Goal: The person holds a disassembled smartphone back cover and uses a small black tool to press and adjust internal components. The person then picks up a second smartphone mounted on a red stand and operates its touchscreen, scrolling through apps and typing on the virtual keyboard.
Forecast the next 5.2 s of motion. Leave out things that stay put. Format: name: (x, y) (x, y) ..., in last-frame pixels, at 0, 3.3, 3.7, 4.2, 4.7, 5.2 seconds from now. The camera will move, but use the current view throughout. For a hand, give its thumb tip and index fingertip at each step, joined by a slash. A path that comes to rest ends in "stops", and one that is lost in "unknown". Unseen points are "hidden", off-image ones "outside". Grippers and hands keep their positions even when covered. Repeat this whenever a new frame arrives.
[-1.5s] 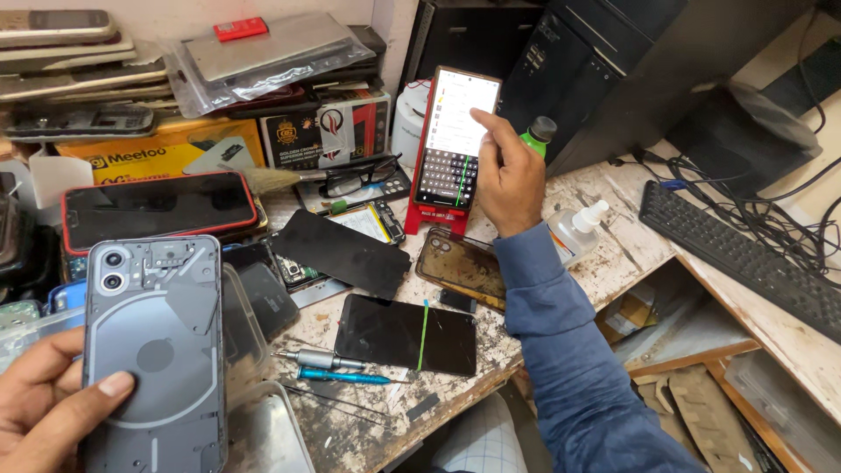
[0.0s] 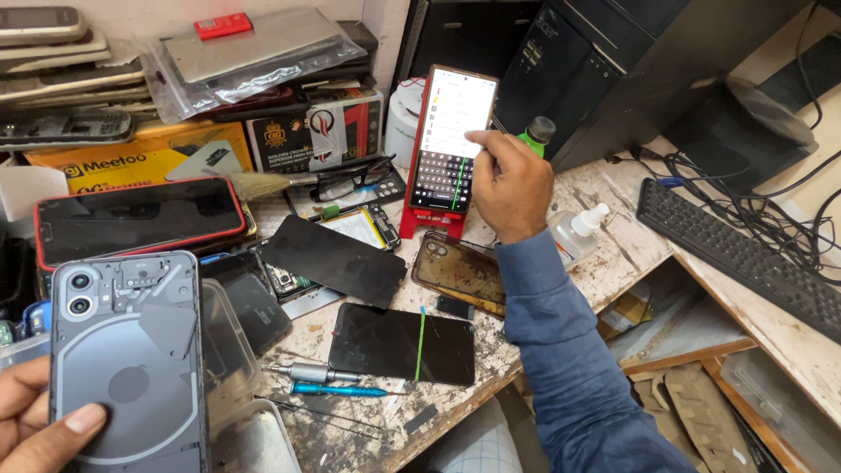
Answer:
grey transparent-back smartphone: (127, 384) hidden hidden hidden (109, 371) (106, 371)
right hand: (488, 147)/(470, 133) (490, 141)/(475, 110) (488, 140)/(473, 118) (489, 133)/(472, 119) (467, 132)/(466, 87) (486, 130)/(483, 90)

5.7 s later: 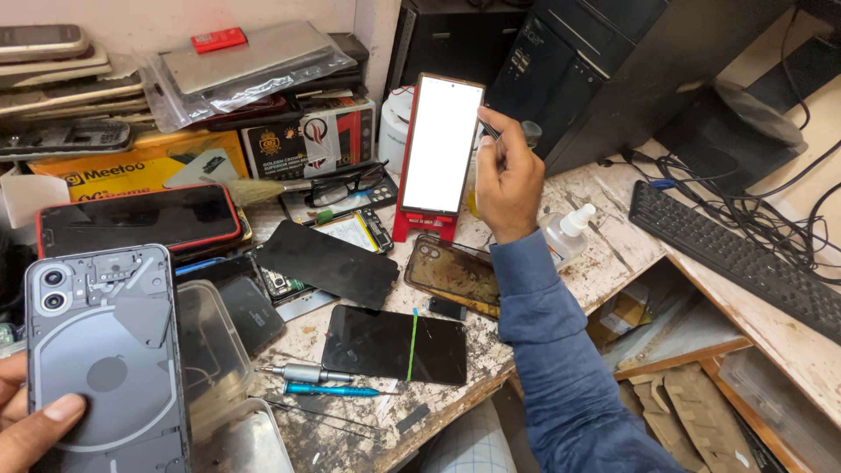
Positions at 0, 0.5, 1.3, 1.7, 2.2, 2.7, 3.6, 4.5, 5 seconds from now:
left hand: (72, 407)/(70, 369) (66, 407)/(63, 364) (74, 405)/(76, 358) (71, 402)/(71, 354) (68, 407)/(70, 355) (70, 402)/(71, 353) (71, 403)/(74, 352) (72, 404)/(69, 354) (70, 406)/(64, 360)
right hand: (489, 141)/(483, 113) (487, 144)/(480, 118) (487, 147)/(469, 135) (486, 150)/(465, 138) (473, 160)/(451, 145) (472, 155)/(455, 135) (473, 158)/(453, 140) (476, 155)/(458, 128) (475, 155)/(458, 129)

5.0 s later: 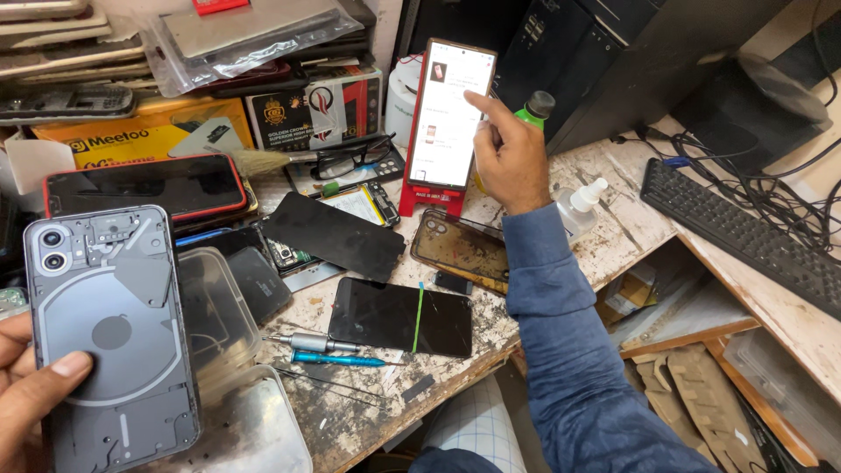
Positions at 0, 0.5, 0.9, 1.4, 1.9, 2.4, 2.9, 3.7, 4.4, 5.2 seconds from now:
left hand: (80, 364)/(73, 320) (78, 364)/(76, 315) (78, 358)/(90, 312) (84, 355)/(94, 309) (77, 352)/(90, 309) (75, 351)/(84, 305) (75, 354)/(84, 306) (83, 353)/(88, 308) stops
right hand: (485, 125)/(468, 96) (483, 124)/(464, 101) (479, 130)/(458, 106) (475, 127)/(463, 105) (470, 163)/(456, 129) (472, 163)/(457, 130) (478, 159)/(466, 124) (481, 154)/(477, 115) (479, 131)/(486, 91) (463, 172)/(476, 137)

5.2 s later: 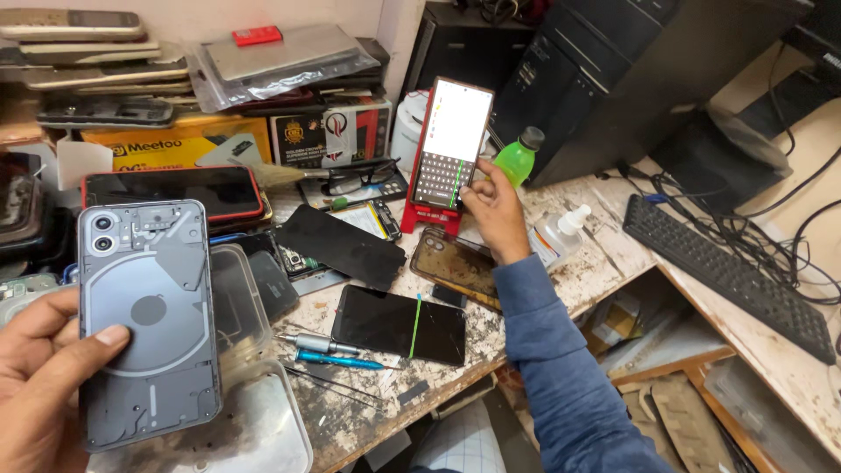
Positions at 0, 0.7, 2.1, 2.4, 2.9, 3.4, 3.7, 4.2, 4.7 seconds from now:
left hand: (114, 335)/(121, 297) (109, 336)/(116, 298) (114, 336)/(124, 295) (112, 336)/(119, 291) (106, 341)/(111, 299) (107, 334)/(113, 295) (107, 336)/(111, 297) stops
right hand: (464, 192)/(476, 161) (458, 196)/(476, 158) (444, 201)/(482, 153) (443, 201)/(482, 154) (442, 203)/(482, 153) (450, 190)/(484, 146) (468, 148)/(466, 132) (458, 153)/(459, 122) (486, 149)/(491, 120)

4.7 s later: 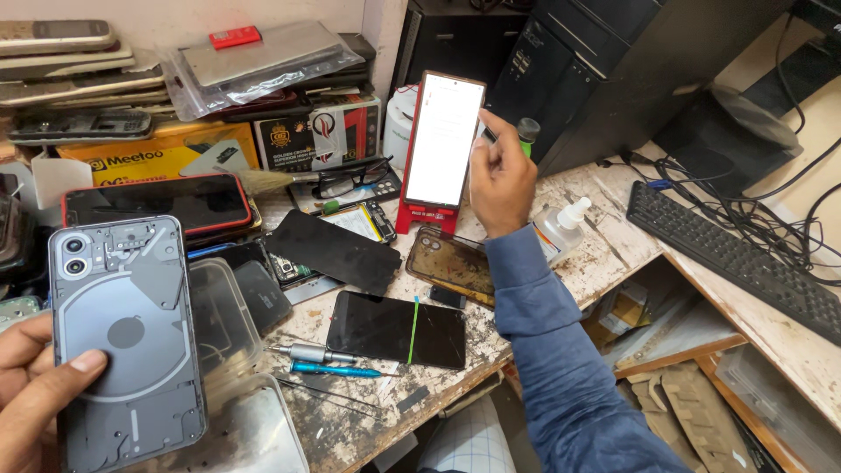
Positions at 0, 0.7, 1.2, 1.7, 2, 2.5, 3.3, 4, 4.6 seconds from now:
grey transparent-back smartphone: (126, 336) (114, 338) stops
left hand: (91, 359)/(94, 317) (82, 367)/(79, 324) (84, 365)/(81, 326) (81, 365)/(75, 325) (80, 364)/(81, 329) stops
right hand: (480, 142)/(483, 112) (491, 138)/(488, 119) (476, 153)/(460, 140) (472, 154)/(454, 133) (473, 155)/(460, 123) (471, 154)/(457, 123) (472, 155)/(453, 131) (474, 155)/(458, 130) (477, 153)/(465, 119)

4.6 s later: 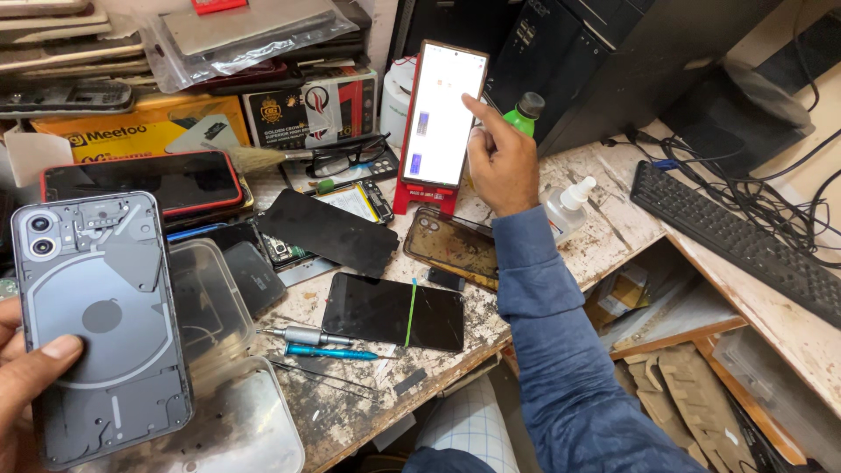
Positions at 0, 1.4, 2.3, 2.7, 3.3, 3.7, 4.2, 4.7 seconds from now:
right hand: (478, 132)/(467, 96) (459, 142)/(443, 123) (473, 137)/(462, 105) (473, 134)/(459, 108) (483, 128)/(474, 102) (477, 134)/(463, 107) (487, 129)/(476, 102) (479, 132)/(463, 106)

